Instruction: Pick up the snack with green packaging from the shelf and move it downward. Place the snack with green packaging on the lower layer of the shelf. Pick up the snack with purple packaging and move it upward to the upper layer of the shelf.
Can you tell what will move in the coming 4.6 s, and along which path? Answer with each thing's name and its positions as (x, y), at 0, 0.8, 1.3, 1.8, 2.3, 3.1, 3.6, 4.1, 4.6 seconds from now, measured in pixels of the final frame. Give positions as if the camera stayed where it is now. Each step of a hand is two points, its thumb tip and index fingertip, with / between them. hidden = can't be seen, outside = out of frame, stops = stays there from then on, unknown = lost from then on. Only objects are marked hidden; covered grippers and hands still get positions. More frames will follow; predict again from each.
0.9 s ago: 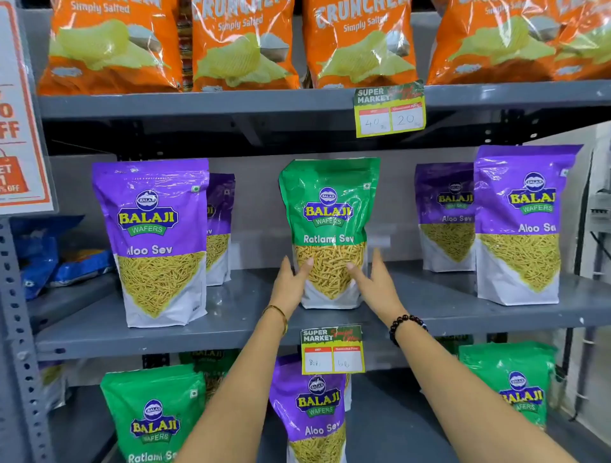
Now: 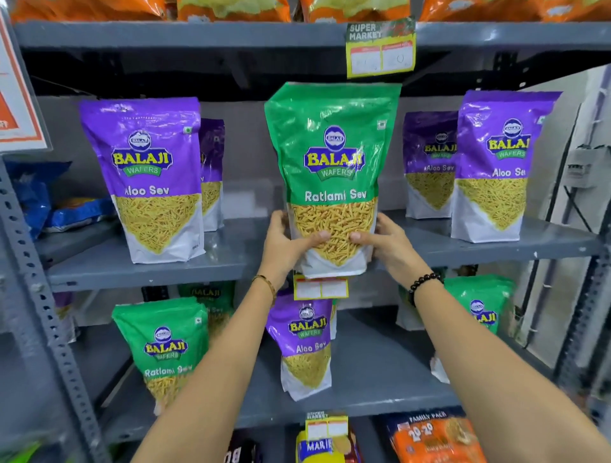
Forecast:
green Balaji Ratlami Sev pouch: (332, 179) (389, 330) (388, 334) (384, 325) (384, 330) stops
purple Balaji Aloo Sev pouch: (305, 342) (305, 342) (305, 342) (305, 342) (305, 342) (297, 364) (251, 340) (249, 177) (314, 177)
left hand: (329, 235)/(302, 215) (389, 380)/(361, 346) (387, 375)/(365, 348) (373, 378)/(348, 355) (310, 387)/(291, 381) (293, 418)/(274, 389) (248, 405)/(226, 369) (248, 246)/(233, 234) (306, 223)/(294, 210)
right hand: (349, 240)/(351, 217) (404, 381)/(402, 352) (399, 375)/(400, 354) (388, 371)/(401, 357) (326, 382)/(341, 366) (310, 415)/(315, 380) (269, 394)/(274, 356) (276, 239)/(290, 211) (347, 227)/(347, 219)

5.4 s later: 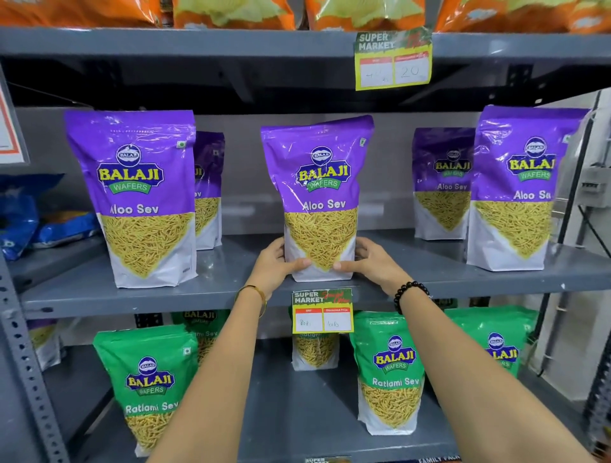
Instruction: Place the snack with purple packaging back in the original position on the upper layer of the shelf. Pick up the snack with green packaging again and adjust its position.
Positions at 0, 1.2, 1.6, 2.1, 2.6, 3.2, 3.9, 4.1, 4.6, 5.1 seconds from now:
green Balaji Ratlami Sev pouch: (391, 372) (391, 372) (391, 372) (391, 372) (371, 365) (324, 371) stops
purple Balaji Aloo Sev pouch: (321, 199) (324, 262) stops
left hand: (310, 262)/(302, 241) (308, 255)/(269, 233) (329, 346)/(289, 316) (372, 408)/(343, 381) (361, 420)/(346, 403) (318, 428)/(300, 408) (319, 429)/(301, 416) stops
right hand: (333, 269)/(339, 245) (347, 248)/(366, 235) (366, 327)/(383, 298) (406, 418)/(432, 393) (378, 415)/(390, 391) (340, 425)/(347, 402) (340, 426)/(346, 409) stops

